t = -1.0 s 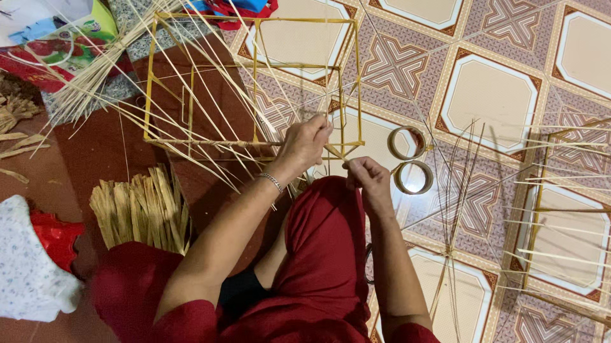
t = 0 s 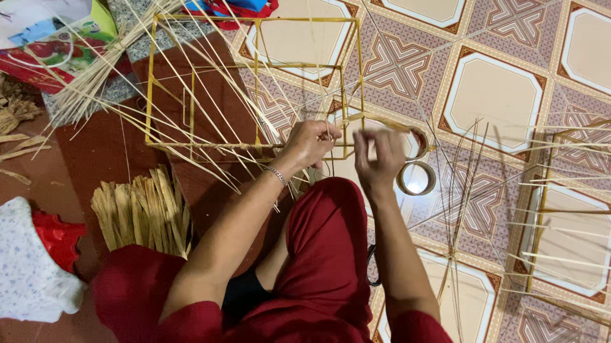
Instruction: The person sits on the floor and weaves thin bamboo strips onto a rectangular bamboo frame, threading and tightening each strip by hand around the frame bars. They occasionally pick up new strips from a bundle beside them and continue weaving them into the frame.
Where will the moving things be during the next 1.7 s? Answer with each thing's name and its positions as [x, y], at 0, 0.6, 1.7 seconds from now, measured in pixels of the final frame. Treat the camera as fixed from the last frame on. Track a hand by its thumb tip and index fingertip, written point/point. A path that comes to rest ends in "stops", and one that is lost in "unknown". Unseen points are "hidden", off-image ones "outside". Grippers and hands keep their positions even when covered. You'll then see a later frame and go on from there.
flat tan weaving strip: [374, 119] [361, 112] [339, 164]
left hand: [331, 143]/[338, 136] [329, 147]/[328, 146] [336, 142]/[339, 136]
right hand: [354, 134]/[359, 134] [330, 164]/[335, 160] [340, 171]/[341, 169]

